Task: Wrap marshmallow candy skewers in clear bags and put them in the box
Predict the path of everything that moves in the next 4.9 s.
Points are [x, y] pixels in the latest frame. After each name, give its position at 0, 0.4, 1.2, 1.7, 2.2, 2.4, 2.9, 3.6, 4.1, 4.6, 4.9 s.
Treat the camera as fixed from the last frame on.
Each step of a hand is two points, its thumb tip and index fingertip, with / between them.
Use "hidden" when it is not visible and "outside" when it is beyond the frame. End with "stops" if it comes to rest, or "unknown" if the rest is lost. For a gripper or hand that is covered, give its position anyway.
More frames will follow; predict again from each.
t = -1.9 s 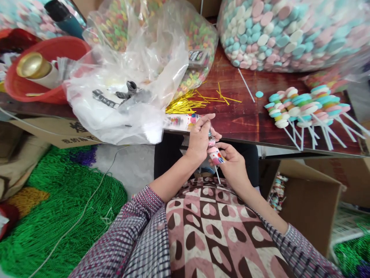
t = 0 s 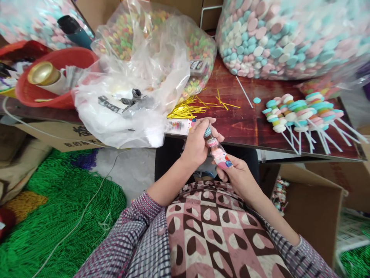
marshmallow skewer in printed clear bag: [216, 149] [217, 152] [228, 122] [227, 120] [219, 121] [220, 121] [217, 121] [213, 123] [213, 124] [207, 121] [238, 132]
left hand: [210, 116]/[214, 119] [212, 121]/[219, 122] [231, 141]/[228, 126] [230, 147]/[223, 137] [219, 142]/[220, 144] [226, 145]/[225, 149] [224, 130]/[228, 133] [223, 131]/[231, 134] [223, 133]/[232, 132] [220, 132]/[219, 144] [242, 154]/[235, 168]
right hand: [218, 158]/[214, 165] [215, 158]/[215, 163] [223, 153]/[218, 144] [229, 152]/[221, 149] [230, 151]/[224, 142] [229, 150]/[227, 137] [228, 151]/[224, 138] [225, 152]/[219, 139] [224, 152]/[217, 141] [241, 144]/[232, 140] [241, 137]/[224, 130]

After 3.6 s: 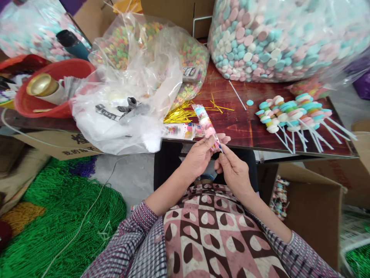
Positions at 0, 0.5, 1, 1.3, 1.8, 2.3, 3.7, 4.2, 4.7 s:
marshmallow skewer in printed clear bag: [207, 127] [207, 128] [201, 126] [230, 135] [239, 136] [211, 118] [203, 120] [206, 120] [208, 122]
left hand: [217, 135]/[225, 136] [217, 137]/[226, 135] [214, 135]/[214, 147] [235, 157]/[230, 170] [231, 146]/[227, 158] [209, 132]/[209, 142] [205, 131]/[205, 141] stops
right hand: [220, 155]/[214, 142] [219, 155]/[213, 144] [234, 147]/[226, 143] [233, 140]/[218, 134] [228, 145]/[226, 132] [226, 118]/[219, 120] [208, 136]/[209, 137] [206, 141]/[203, 137] [208, 140]/[208, 142]

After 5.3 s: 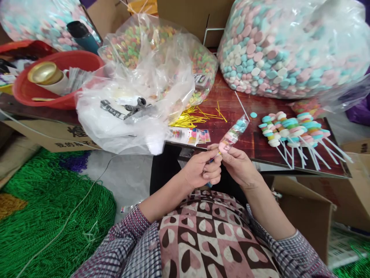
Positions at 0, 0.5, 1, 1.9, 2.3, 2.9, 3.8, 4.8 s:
marshmallow skewer in printed clear bag: [232, 136] [221, 128] [218, 134] [221, 154] [226, 148] [285, 202] hidden hidden
gold twist tie: [220, 153] [214, 145] [214, 152] hidden hidden hidden hidden hidden
clear printed candy bag: hidden hidden hidden hidden hidden [196, 133] [197, 132] [228, 156]
left hand: [220, 149]/[217, 162] [214, 138]/[214, 152] [219, 144]/[221, 130] [213, 136]/[222, 164] [237, 162]/[235, 152] [211, 142]/[213, 140] [203, 128]/[201, 130] [226, 150]/[217, 159]
right hand: [220, 152]/[215, 148] [220, 146]/[216, 149] [220, 152]/[217, 156] [226, 149]/[223, 155] [238, 160]/[237, 164] [300, 211]/[294, 220] [255, 167]/[250, 162] [240, 153]/[236, 159]

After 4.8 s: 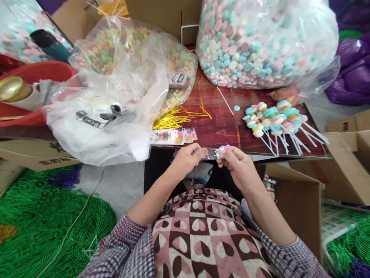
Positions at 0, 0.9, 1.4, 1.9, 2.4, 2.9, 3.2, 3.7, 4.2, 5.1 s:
clear printed candy bag: [213, 154] [218, 160] [210, 148] [188, 126] [206, 153] [205, 151] [205, 199] stops
pastel marshmallow skewer: [254, 127] [254, 127] [254, 127] [252, 129] [210, 129] [193, 132] [200, 150] [203, 162] [206, 165] [204, 166]
blue marshmallow disc: [236, 108] [236, 108] [236, 108] [236, 108] [236, 108] [236, 108] [236, 108] [235, 107] [211, 146] [206, 151]
left hand: [209, 149]/[203, 158] [212, 153]/[209, 161] [200, 144]/[199, 150] [183, 125]/[182, 131] [214, 144]/[212, 131] [203, 136]/[203, 141] [208, 155]/[204, 160] [209, 170]/[206, 173] [212, 170]/[209, 175] [212, 168]/[208, 174]
right hand: [223, 150]/[221, 156] [227, 147]/[229, 163] [264, 140]/[263, 137] [266, 142]/[261, 145] [227, 143]/[224, 147] [233, 121]/[228, 127] [233, 109]/[231, 107] [235, 106]/[232, 104] [213, 146]/[208, 143] [210, 155]/[201, 148]

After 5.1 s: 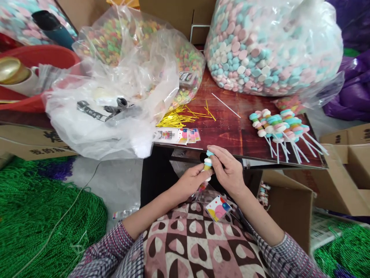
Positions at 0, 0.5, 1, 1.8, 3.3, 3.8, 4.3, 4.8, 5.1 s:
clear printed candy bag: [209, 203] [209, 203] [209, 203] [203, 162] [196, 149] [197, 157] [201, 165] [205, 169] [202, 151]
pastel marshmallow skewer: [206, 168] [206, 167] [205, 162] [243, 157] [239, 163] [230, 166] [229, 175] [219, 172] [215, 160]
blue marshmallow disc: [210, 153] [211, 153] [209, 146] [248, 141] [234, 148] [217, 159] [217, 171] [206, 168] [205, 151]
left hand: [215, 170]/[210, 176] [213, 168]/[211, 173] [213, 163]/[214, 166] [198, 148]/[198, 148] [184, 143]/[184, 151] [187, 148]/[187, 155] [193, 153]/[192, 161] [199, 158]/[198, 163] [191, 145]/[200, 140]
right hand: [214, 157]/[206, 149] [210, 156]/[208, 146] [214, 156]/[211, 142] [236, 157]/[234, 150] [239, 162]/[232, 153] [229, 169]/[223, 158] [230, 175]/[221, 167] [221, 176]/[214, 160] [217, 167]/[215, 157]

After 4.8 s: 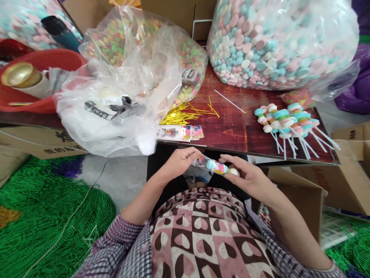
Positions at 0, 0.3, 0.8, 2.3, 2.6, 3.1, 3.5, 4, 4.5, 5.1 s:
clear printed candy bag: [208, 164] [205, 146] [204, 150] [196, 128] [197, 134] [198, 129] [197, 141] [202, 129] [204, 134] [205, 134]
pastel marshmallow skewer: [223, 168] [219, 156] [208, 156] [205, 140] [203, 145] [200, 136] [199, 146] [203, 133] stops
blue marshmallow disc: [210, 164] [208, 147] [202, 144] [197, 129] [195, 132] [195, 124] [191, 132] [198, 116] [193, 120] [201, 118]
left hand: [202, 154]/[202, 160] [194, 140]/[203, 137] [209, 143]/[209, 141] [221, 145]/[221, 148] [204, 134]/[208, 127] [218, 142]/[216, 150] [204, 131]/[207, 129] [215, 144]/[218, 143] [219, 154]/[216, 158] [217, 143]/[220, 140]
right hand: [224, 172]/[218, 156] [220, 163]/[218, 153] [214, 167]/[215, 149] [215, 163]/[212, 169] [214, 165]/[209, 168] [210, 164]/[206, 166] [209, 165]/[205, 170] [214, 162]/[211, 168] [219, 159]/[215, 162] [212, 165]/[211, 174]

